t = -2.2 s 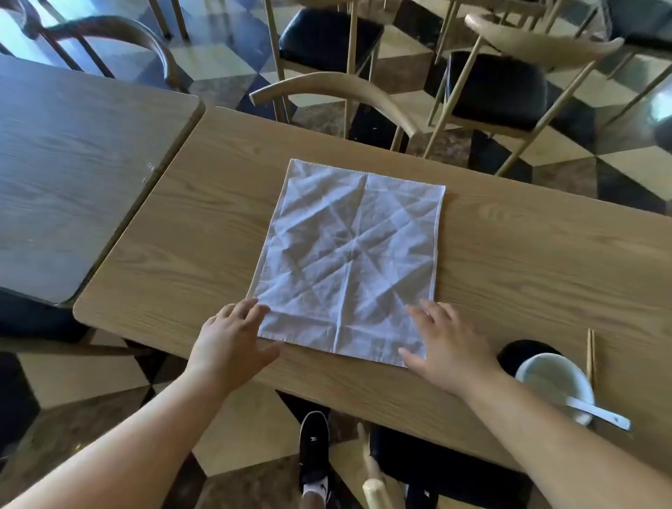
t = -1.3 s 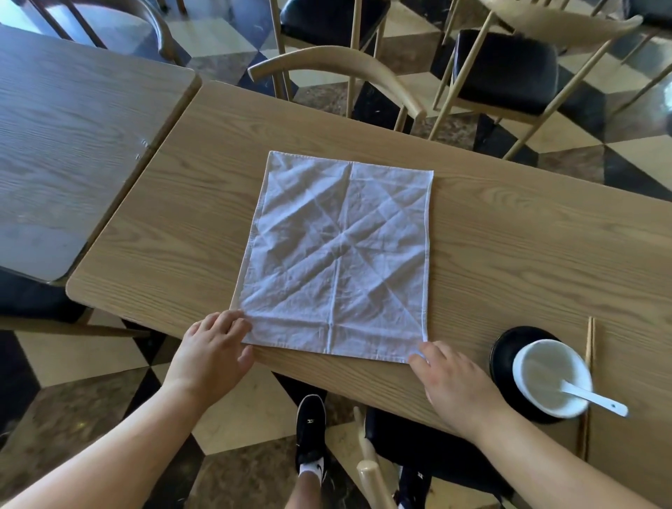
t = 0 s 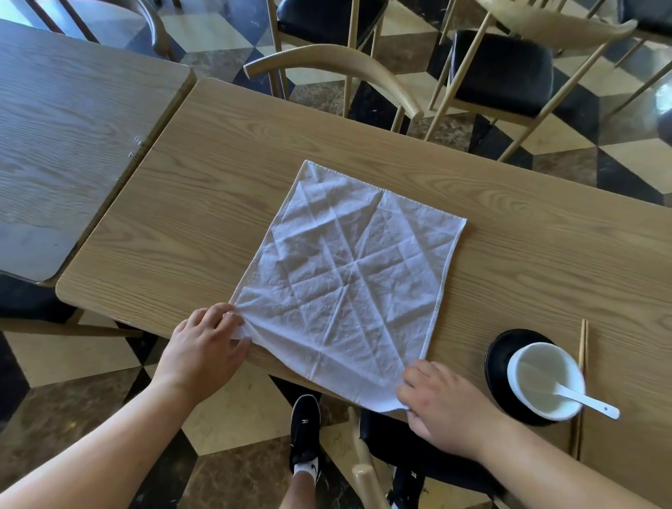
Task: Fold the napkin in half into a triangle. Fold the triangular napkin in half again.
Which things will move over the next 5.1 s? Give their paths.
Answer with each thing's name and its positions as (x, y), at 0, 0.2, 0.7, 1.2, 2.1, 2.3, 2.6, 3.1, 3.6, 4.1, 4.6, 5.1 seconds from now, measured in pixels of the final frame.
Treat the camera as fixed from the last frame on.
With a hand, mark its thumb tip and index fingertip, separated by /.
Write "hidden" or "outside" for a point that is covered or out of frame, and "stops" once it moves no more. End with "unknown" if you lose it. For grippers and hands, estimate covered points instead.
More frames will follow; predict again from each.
white cloth napkin: (349, 275) (348, 267) (326, 242) (309, 234) (327, 225) (331, 229) (329, 232) (342, 238) (323, 193) (324, 176) (319, 171) (332, 245)
left hand: (246, 341)/(237, 326) (247, 342)/(243, 322) (256, 294)/(244, 298) (237, 275)/(223, 287) (232, 292)/(232, 289) (232, 288)/(230, 293) (232, 292)/(234, 292) (248, 307)/(245, 310) (154, 197)/(155, 195) (134, 145)/(138, 147) (157, 143)/(157, 145) (203, 277)/(197, 273)
right hand: (417, 418)/(416, 411) (394, 340)/(394, 344) (334, 175)/(332, 179) (310, 150)/(311, 153) (453, 228)/(459, 218) (451, 240)/(454, 230) (455, 229)/(460, 233) (455, 243)/(467, 250) (477, 154)/(477, 177) (483, 145)/(479, 150) (488, 125)/(487, 132) (471, 275)/(468, 268)

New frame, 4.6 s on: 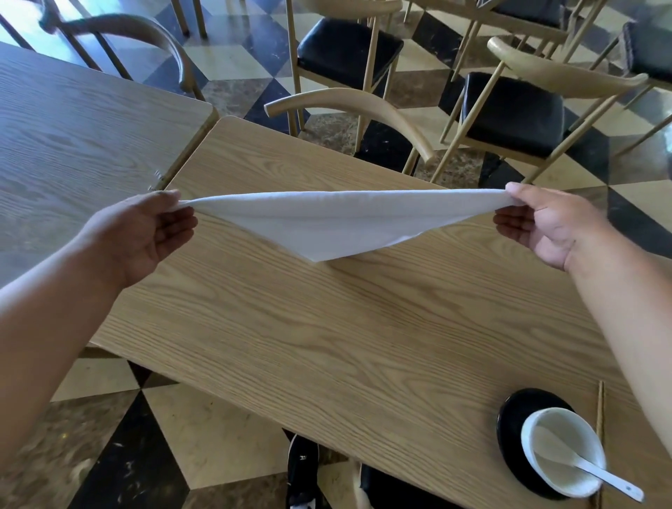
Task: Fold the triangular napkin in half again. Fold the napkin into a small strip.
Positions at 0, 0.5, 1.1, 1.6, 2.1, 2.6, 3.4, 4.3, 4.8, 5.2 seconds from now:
white cloth napkin: (334, 220) (343, 291) (348, 336) (325, 313) (293, 341) (295, 331) (334, 341) (318, 303) (328, 297) (335, 321)
left hand: (179, 193)/(178, 195) (211, 319)/(206, 315) (219, 367)/(218, 367) (206, 375)/(211, 374) (191, 380)/(206, 379) (216, 394)/(220, 395) (280, 375)/(309, 351) (300, 327)/(295, 340) (328, 340)/(331, 311) (327, 349)/(328, 317)
right hand: (506, 187)/(504, 193) (485, 330)/(481, 322) (481, 352)/(480, 343) (277, 354)/(267, 308) (214, 378)/(209, 377) (254, 392)/(253, 380) (351, 412)/(334, 402) (323, 268)/(325, 274) (362, 305)/(375, 296) (370, 351)/(379, 354)

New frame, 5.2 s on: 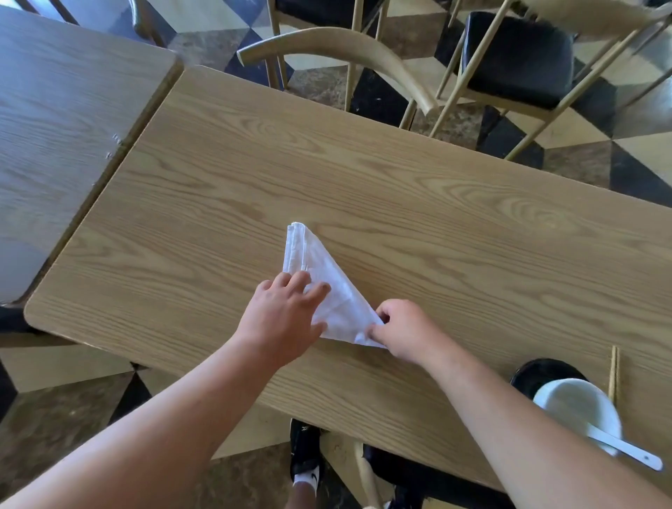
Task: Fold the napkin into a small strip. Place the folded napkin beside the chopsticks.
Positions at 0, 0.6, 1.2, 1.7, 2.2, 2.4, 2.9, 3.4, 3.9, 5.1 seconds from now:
white cloth napkin: (331, 297) (359, 311) (353, 316) (363, 307) (364, 308) (363, 315) (358, 300) (357, 291) (365, 303) (375, 309)
left hand: (323, 328)/(323, 293) (334, 320)/(321, 279) (309, 323)/(287, 333) (348, 359)/(347, 367) (358, 350)/(360, 365) (345, 321)/(331, 346) (335, 350)/(333, 332) (345, 297)/(325, 312) (342, 310)/(324, 327) (365, 317)/(354, 282)
right hand: (370, 328)/(379, 330) (425, 300)/(427, 301) (376, 331)/(372, 303) (365, 402)/(355, 342) (364, 388)/(362, 344) (382, 359)/(364, 355) (371, 321)/(379, 328) (371, 283)/(388, 286) (385, 315)/(401, 313) (397, 322)/(406, 291)

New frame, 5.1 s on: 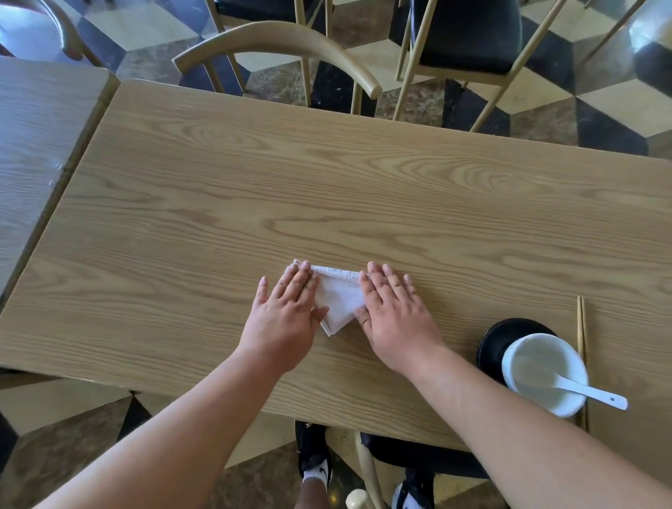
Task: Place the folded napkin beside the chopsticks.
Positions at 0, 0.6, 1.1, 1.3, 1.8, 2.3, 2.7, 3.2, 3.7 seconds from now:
white cloth napkin: (336, 296) (357, 311) (502, 320) (582, 342) outside outside (659, 408) (637, 391) (641, 393)
left hand: (324, 305)/(313, 272) (329, 309)/(314, 312) (478, 352)/(474, 369) (567, 381)/(557, 397) outside outside outside/(640, 468) (629, 470)/(640, 436) (656, 469)/(663, 425)
right hand: (359, 306)/(367, 273) (384, 303)/(392, 296) (507, 271)/(502, 269) (576, 281)/(571, 278) outside (652, 355)/(653, 353) (638, 354)/(638, 350) (637, 396)/(637, 357) (638, 396)/(634, 357)

